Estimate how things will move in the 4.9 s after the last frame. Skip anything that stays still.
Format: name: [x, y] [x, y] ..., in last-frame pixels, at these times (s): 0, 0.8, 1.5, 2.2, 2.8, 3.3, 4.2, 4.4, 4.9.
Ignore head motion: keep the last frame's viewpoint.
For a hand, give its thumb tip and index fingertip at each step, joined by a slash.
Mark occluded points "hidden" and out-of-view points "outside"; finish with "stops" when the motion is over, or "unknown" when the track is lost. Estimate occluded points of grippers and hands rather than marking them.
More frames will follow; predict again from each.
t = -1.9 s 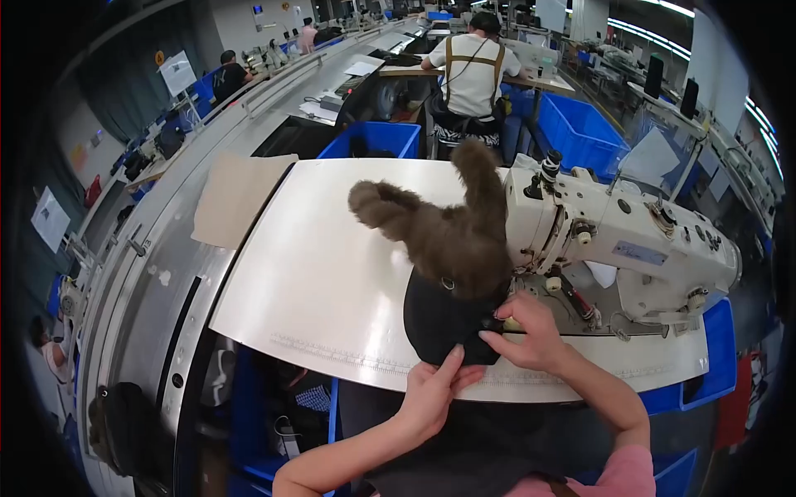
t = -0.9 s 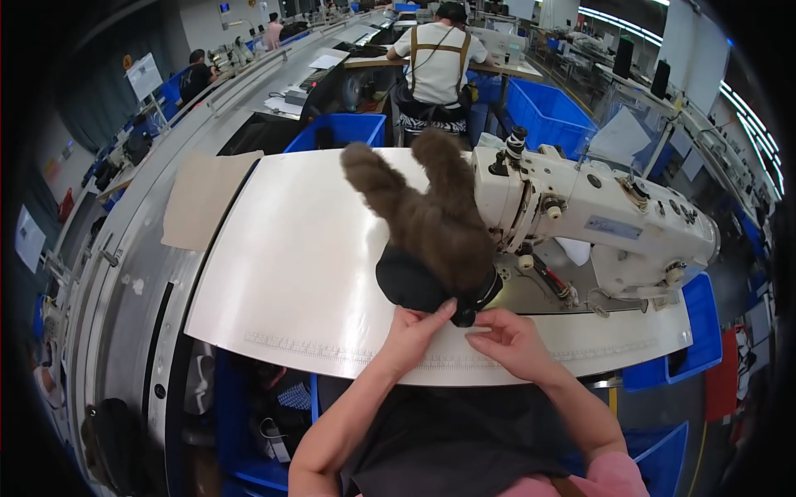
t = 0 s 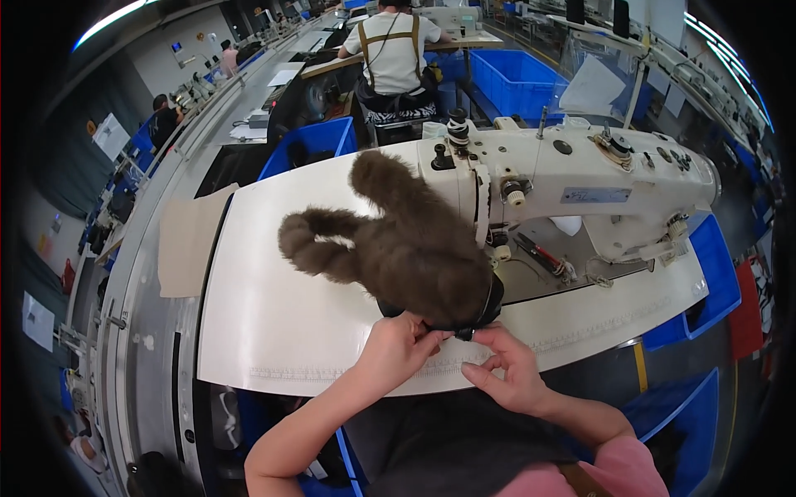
brown furry bag with black lining: [420, 265] [383, 251] [351, 255] [356, 249] [351, 255] [348, 252] [350, 248] [335, 253] [348, 250]
left hand: [445, 335]/[433, 319] [404, 312]/[387, 291] [341, 305]/[343, 274] [344, 294]/[343, 266] [429, 358]/[426, 344] [393, 331]/[411, 309] [391, 324]/[372, 330] [364, 322]/[349, 327] [384, 327]/[365, 339]
right hand: [465, 373]/[468, 338] [382, 385]/[387, 333] [364, 389]/[344, 346] [453, 319]/[443, 304] [436, 308]/[439, 292] [469, 307]/[465, 297] [462, 313]/[474, 301] [482, 311]/[486, 304] [462, 308]/[441, 285]

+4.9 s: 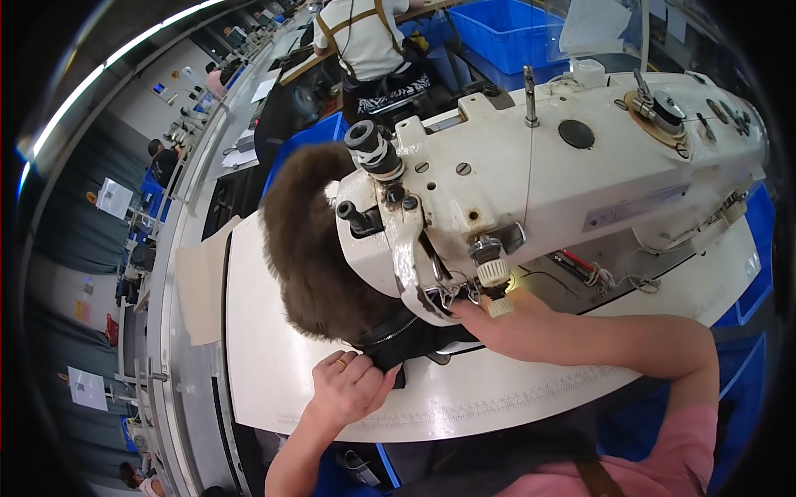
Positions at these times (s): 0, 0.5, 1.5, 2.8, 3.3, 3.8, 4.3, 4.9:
brown furry bag with black lining: [338, 292] [353, 295] [358, 286] [338, 293] [318, 306] [316, 318] [300, 320] [269, 300]
left hand: [392, 366]/[371, 386] [427, 377]/[403, 402] [442, 386]/[419, 399] [445, 351]/[436, 341] [430, 338]/[435, 319] [437, 343]/[446, 318] [442, 329]/[437, 319] [429, 328]/[438, 318]
right hand: [479, 332]/[451, 310] [465, 320]/[459, 312] [465, 321]/[454, 303] [481, 322]/[483, 310] [478, 328]/[492, 313] [479, 344]/[502, 334] [488, 353]/[471, 341] [483, 354]/[477, 341]

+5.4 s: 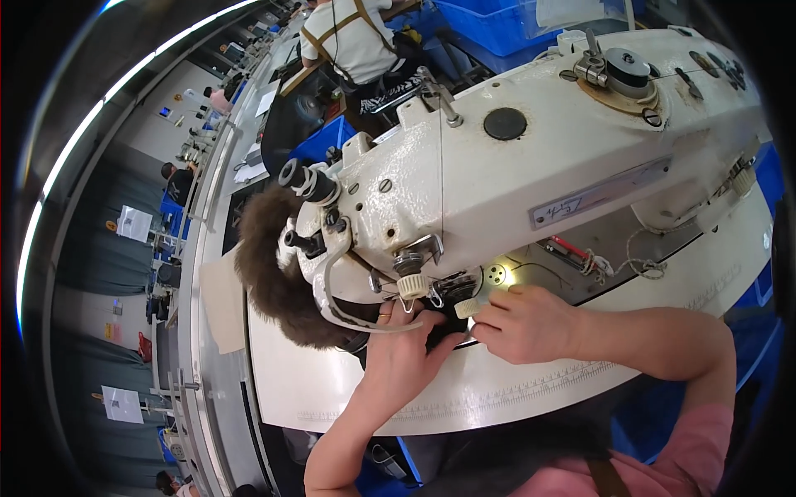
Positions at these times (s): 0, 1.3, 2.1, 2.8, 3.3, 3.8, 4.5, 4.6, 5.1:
brown furry bag with black lining: [305, 311] [290, 306] [289, 304] [295, 305] [300, 305] [302, 303] [323, 304] [330, 302] [306, 313]
left hand: [453, 338]/[441, 324] [431, 318]/[421, 322] [434, 314]/[426, 302] [421, 319]/[422, 309] [428, 318]/[426, 302] [425, 315]/[431, 303] [455, 336]/[456, 309] [455, 337]/[457, 311] [436, 325]/[434, 322]
right hand: [497, 340]/[500, 335] [485, 340]/[475, 332] [481, 342]/[463, 333] [477, 345]/[463, 337] [480, 344]/[461, 336] [477, 343]/[467, 334] [502, 345]/[502, 335] [507, 320]/[506, 312] [502, 330]/[489, 324]

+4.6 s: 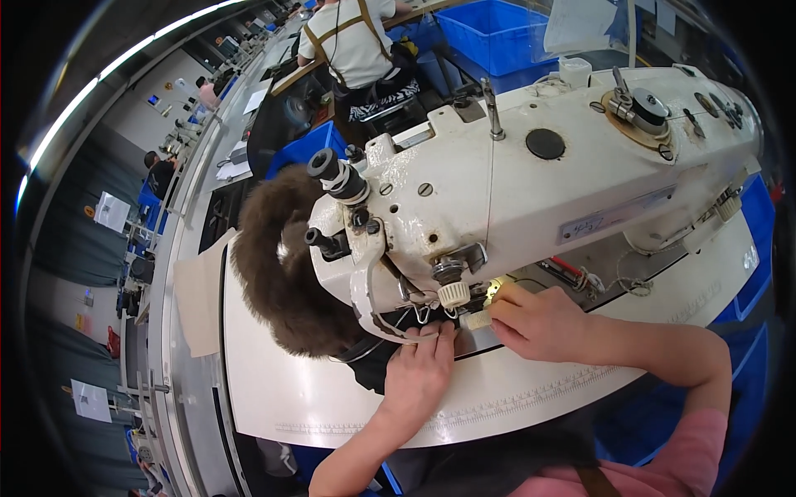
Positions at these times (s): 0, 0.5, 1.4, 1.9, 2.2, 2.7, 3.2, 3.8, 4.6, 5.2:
brown furry bag with black lining: [317, 311] [293, 321] [278, 318] [280, 315] [296, 329] [329, 310] [293, 318] [322, 293] stops
left hand: [444, 350]/[446, 324] [425, 338]/[424, 334] [419, 330]/[413, 329] [424, 331]/[429, 320] [449, 353]/[454, 325] [461, 351]/[461, 322] [448, 334]/[450, 311] outside outside [425, 397]/[418, 397]
right hand: [498, 334]/[497, 326] [491, 343]/[479, 338] [478, 351]/[469, 343] [479, 350]/[467, 341] [484, 332]/[476, 319] [497, 323]/[484, 314] [493, 327]/[474, 311] [479, 323]/[474, 307] [421, 329]/[422, 330] [439, 376]/[433, 362]

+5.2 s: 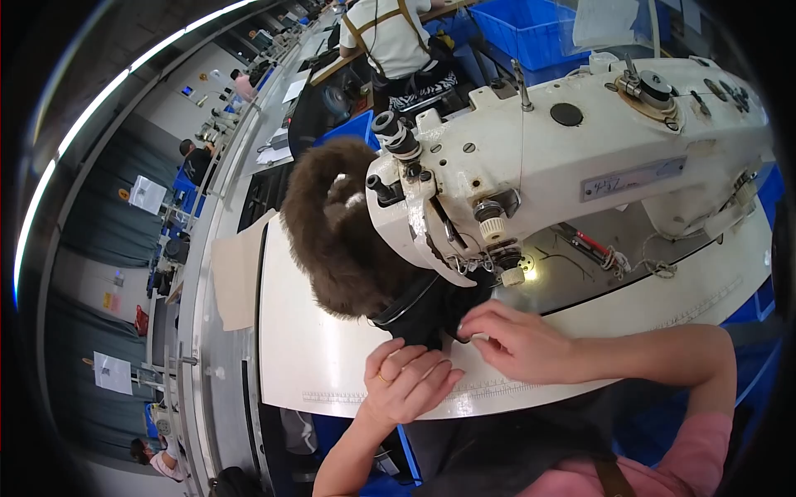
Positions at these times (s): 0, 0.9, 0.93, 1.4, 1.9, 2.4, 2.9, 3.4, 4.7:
brown furry bag with black lining: [361, 263] [355, 286] [354, 284] [356, 290] [347, 291] [338, 298] [330, 301] [334, 294] [345, 289]
left hand: [455, 369]/[449, 367] [441, 348]/[453, 327] [443, 349]/[458, 327] [443, 348]/[445, 332] [460, 321]/[446, 310] [458, 310]/[462, 298] [468, 328]/[467, 313] [454, 323]/[449, 318] [456, 300]/[446, 303]
right hand: [471, 348]/[465, 335] [490, 329]/[487, 316] [489, 327]/[487, 313] [496, 331]/[501, 315] [506, 344]/[493, 331] [502, 336]/[501, 328] [504, 368]/[498, 355] [504, 347]/[495, 333] [493, 341]/[483, 322]

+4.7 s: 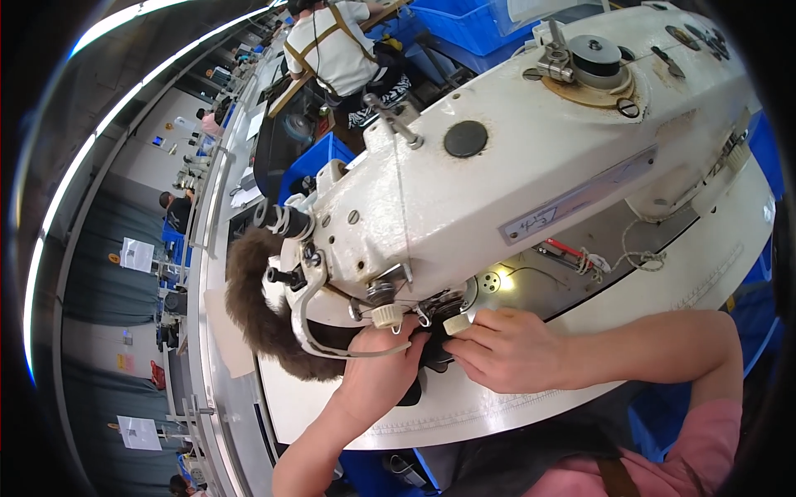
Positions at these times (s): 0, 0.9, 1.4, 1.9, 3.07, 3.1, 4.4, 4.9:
brown furry bag with black lining: [313, 338] [339, 327] [352, 328] [333, 342] [326, 368] [326, 368] [321, 370] [319, 366]
left hand: [425, 330]/[415, 334] [462, 353]/[460, 331] [474, 353]/[470, 333] [475, 343]/[469, 338] [428, 353]/[420, 348] [431, 352]/[423, 346] [436, 362]/[432, 352] [428, 348]/[424, 344]
right hand: [471, 363]/[457, 347] [490, 391]/[489, 380] [494, 325]/[472, 318] [500, 323]/[486, 311] [459, 323]/[465, 310] [458, 323]/[465, 309] [467, 323]/[477, 311] [471, 355]/[467, 344]

